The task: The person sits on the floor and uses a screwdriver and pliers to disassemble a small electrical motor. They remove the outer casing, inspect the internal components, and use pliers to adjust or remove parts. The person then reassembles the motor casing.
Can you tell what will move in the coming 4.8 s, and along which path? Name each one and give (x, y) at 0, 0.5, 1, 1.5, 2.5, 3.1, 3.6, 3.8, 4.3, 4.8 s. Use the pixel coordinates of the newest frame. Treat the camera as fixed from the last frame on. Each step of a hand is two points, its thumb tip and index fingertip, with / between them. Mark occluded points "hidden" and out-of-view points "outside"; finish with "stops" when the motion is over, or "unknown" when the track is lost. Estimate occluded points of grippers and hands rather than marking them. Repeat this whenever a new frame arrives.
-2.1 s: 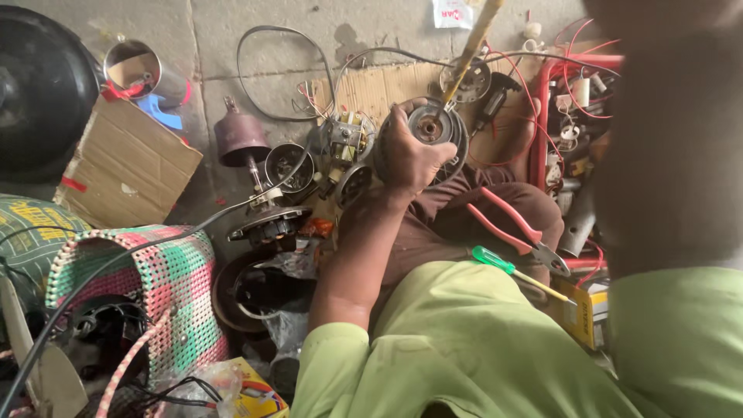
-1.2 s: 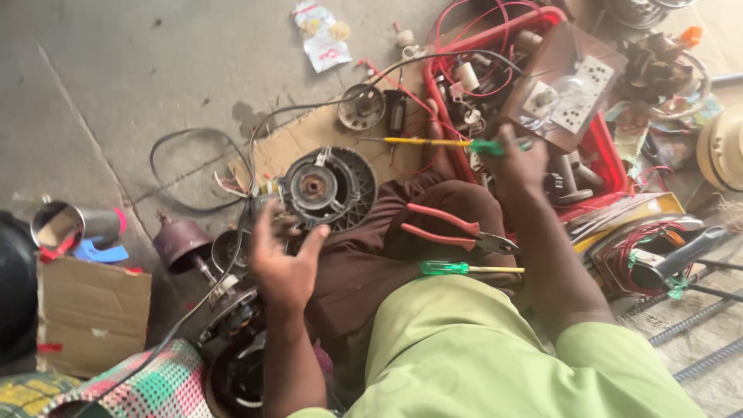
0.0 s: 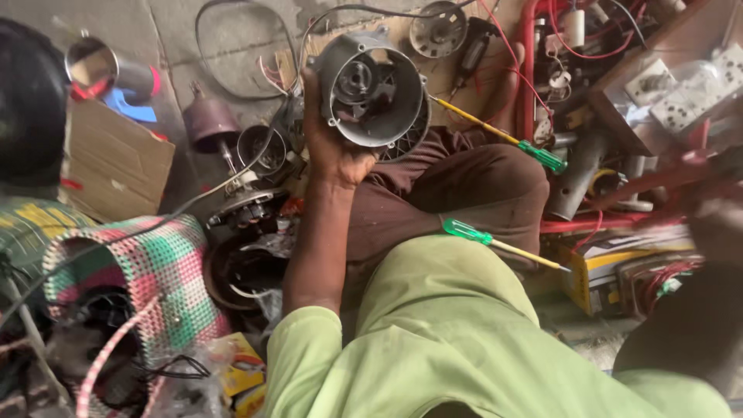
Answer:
grey metal motor casing: (369, 91) (373, 99) (401, 128) (408, 135) (407, 114) (432, 104) (427, 128) (427, 100) (452, 94) (485, 73)
red-handled pliers: (673, 186) (543, 150) (461, 197) (473, 193) (461, 183) (447, 172) (443, 211) (464, 170) (473, 177) (481, 159)
left hand: (303, 73)/(363, 61) (315, 96)/(347, 72) (424, 163)/(369, 92) (428, 170)/(379, 95) (443, 148)/(379, 67) (426, 151)/(388, 110) (392, 135)/(413, 95) (436, 123)/(422, 96) (378, 129)/(378, 66) (268, 330)/(157, 261)
right hand: (624, 202)/(623, 162) (551, 215)/(545, 209) (472, 229)/(462, 214) (471, 217)/(464, 205) (460, 197)/(453, 195) (451, 213)/(441, 211) (469, 255)/(468, 257) (462, 207)/(459, 210) (475, 220)/(467, 218) (473, 195)/(468, 193)

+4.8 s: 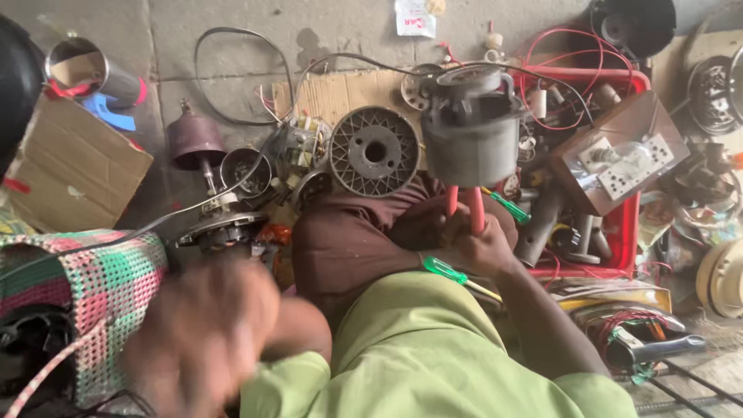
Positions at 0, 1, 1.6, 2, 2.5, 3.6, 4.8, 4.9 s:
grey metal motor casing: (470, 130) (454, 141) (462, 137) (454, 132) (443, 143) (439, 123) (347, 172) (351, 169)
red-handled pliers: (466, 204) (467, 231) (466, 221) (463, 216) (469, 224) (466, 213) (451, 147) (451, 148)
left hand: (269, 356)/(172, 270) (390, 200)/(395, 153) (331, 226)/(315, 142) (455, 190)/(446, 132) (375, 184)/(357, 110) (397, 142)/(414, 104) (292, 177)/(327, 155) (299, 174)/(332, 151)
right hand: (453, 237)/(449, 235) (460, 283)/(466, 279) (454, 260)/(453, 260) (452, 250)/(444, 233) (457, 264)/(454, 260) (458, 264)/(452, 260) (483, 189)/(478, 190) (469, 185)/(475, 186)

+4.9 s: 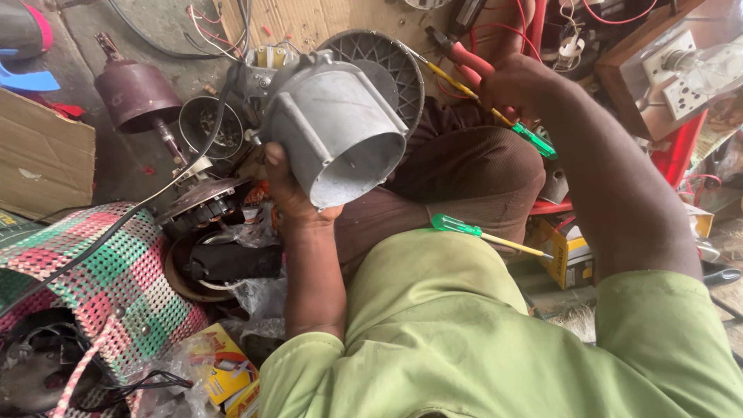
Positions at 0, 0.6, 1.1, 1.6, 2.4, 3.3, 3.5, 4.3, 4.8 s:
grey metal motor casing: (334, 128) (338, 123) (385, 128) (425, 148) (421, 150) (411, 114) (456, 67) (462, 44) (425, 92)
red-handled pliers: (464, 60) (485, 66) (488, 194) (474, 199) (461, 216) (453, 173) (475, 167) (462, 155) (453, 187)
left hand: (268, 153)/(307, 102) (263, 135)/(316, 95) (371, 162)/(331, 87) (428, 201)/(372, 94) (425, 204)/(376, 92) (466, 194)/(347, 47) (286, 349)/(153, 171) (449, 235)/(402, 166) (444, 166)/(377, 56)
right hand: (487, 112)/(494, 111) (519, 113)/(512, 114) (520, 242)/(499, 204) (470, 236)/(459, 218) (464, 260)/(441, 198) (458, 188)/(451, 150) (466, 189)/(453, 159) (438, 187)/(442, 143) (461, 238)/(423, 181)

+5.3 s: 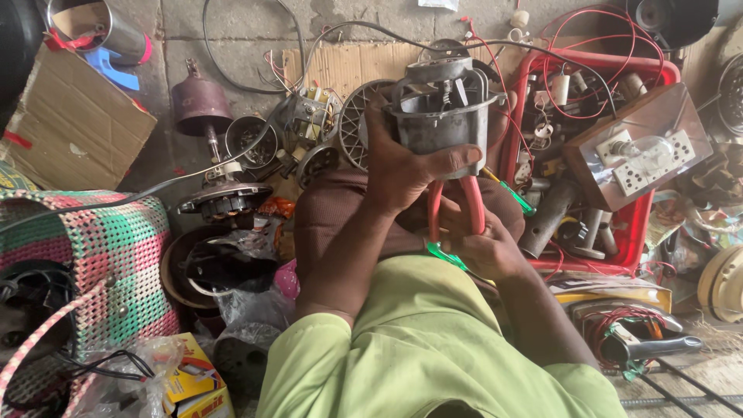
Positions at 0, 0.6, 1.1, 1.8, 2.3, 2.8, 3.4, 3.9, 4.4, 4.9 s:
grey metal motor casing: (443, 118) (447, 110) (511, 86) (502, 102) (471, 99) (446, 115) (500, 95) (515, 84) (480, 107) (490, 105)
red-handled pliers: (455, 204) (461, 189) (487, 164) (476, 186) (465, 193) (462, 209) (479, 191) (483, 172) (482, 204) (481, 208)
left hand: (468, 153)/(417, 94) (469, 146)/(409, 86) (413, 146)/(343, 30) (219, 328)/(126, 246) (476, 166)/(445, 107) (402, 119)/(420, 68) (381, 127)/(412, 104) (370, 363)/(399, 328) (451, 147)/(462, 90) (395, 153)/(392, 45)
right hand: (458, 246)/(439, 187) (453, 231)/(431, 191) (474, 206)/(459, 174) (457, 219)/(443, 178) (459, 232)/(438, 185) (472, 259)/(429, 211) (453, 236)/(439, 206) (465, 211)/(456, 161) (480, 252)/(442, 193) (481, 255)/(438, 201)

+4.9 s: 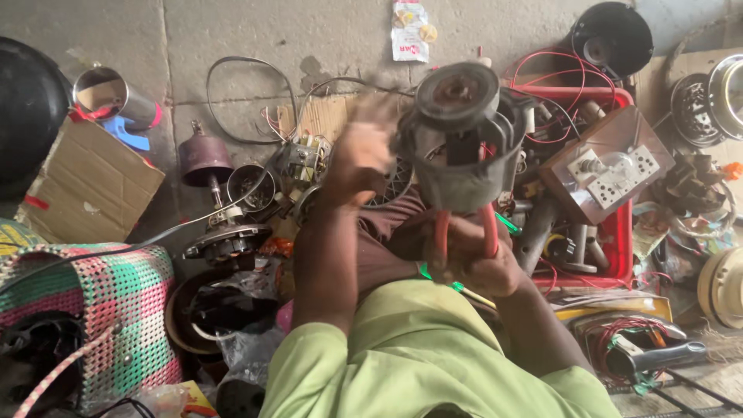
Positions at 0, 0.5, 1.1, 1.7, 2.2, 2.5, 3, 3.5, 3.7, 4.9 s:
grey metal motor casing: (461, 137) (361, 103) (335, 151) (354, 157) (357, 161) (359, 161) (359, 164) (354, 165) (354, 165) (370, 157)
red-handled pliers: (466, 230) (448, 213) (446, 164) (445, 163) (442, 163) (440, 162) (439, 160) (432, 160) (433, 160) (506, 194)
left hand: (379, 184)/(370, 95) (339, 127)/(343, 120) (302, 165)/(336, 145) (313, 162)/(355, 154) (316, 162)/(360, 155) (317, 163)/(361, 156) (317, 165)/(359, 159) (310, 167)/(356, 159) (309, 169)/(354, 160) (330, 159)/(383, 160)
right hand: (471, 274)/(425, 227) (446, 264)/(447, 220) (449, 189)/(461, 192) (444, 179)/(461, 194) (444, 159)/(436, 174) (449, 157)/(435, 166) (444, 167)/(436, 182) (439, 165)/(430, 180) (440, 162)/(433, 170) (538, 262)/(518, 248)

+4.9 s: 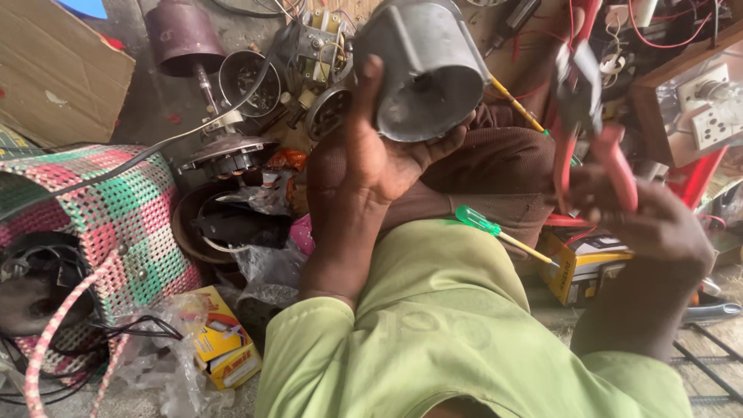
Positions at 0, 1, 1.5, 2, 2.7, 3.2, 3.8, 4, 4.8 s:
grey metal motor casing: (420, 70) (485, 118) (480, 111) (481, 111) (460, 96) (494, 58) (511, 53) (486, 87) (483, 76)
red-handled pliers: (586, 128) (495, 202) (496, 196) (503, 188) (475, 178) (490, 164) (507, 155) (491, 186) (491, 182)
left hand: (365, 73)/(437, 73) (473, 187)/(476, 83) (485, 177)/(490, 110) (490, 173)/(493, 118) (476, 157)/(479, 98) (405, 80)/(396, 10) (223, 271)/(166, 181) (422, 122)/(432, 65) (417, 114)/(449, 59)
right hand: (601, 220)/(580, 197) (493, 236)/(473, 215) (495, 231)/(476, 215) (492, 219)/(478, 199) (457, 208)/(453, 209) (472, 216)/(467, 218) (484, 195)/(478, 195) (483, 225)/(474, 226) (483, 236)/(483, 235)

